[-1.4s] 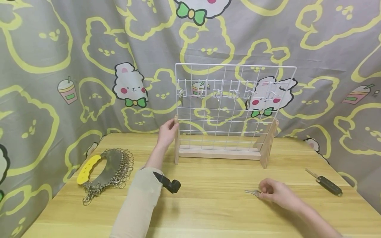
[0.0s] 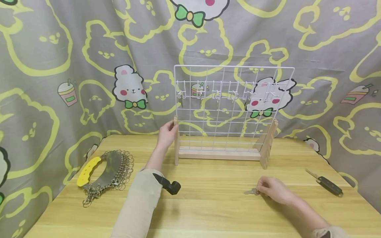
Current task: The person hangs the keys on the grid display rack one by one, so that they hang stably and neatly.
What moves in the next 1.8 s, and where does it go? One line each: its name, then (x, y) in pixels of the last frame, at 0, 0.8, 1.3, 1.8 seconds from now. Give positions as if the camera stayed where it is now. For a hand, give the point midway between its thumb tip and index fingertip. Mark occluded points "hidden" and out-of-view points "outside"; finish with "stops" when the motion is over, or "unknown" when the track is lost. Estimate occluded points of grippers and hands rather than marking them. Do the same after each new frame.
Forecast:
small silver key with ring: (252, 192) (275, 161) (283, 132) (280, 107)
right hand: (259, 191) (276, 156) (284, 123) (283, 99)

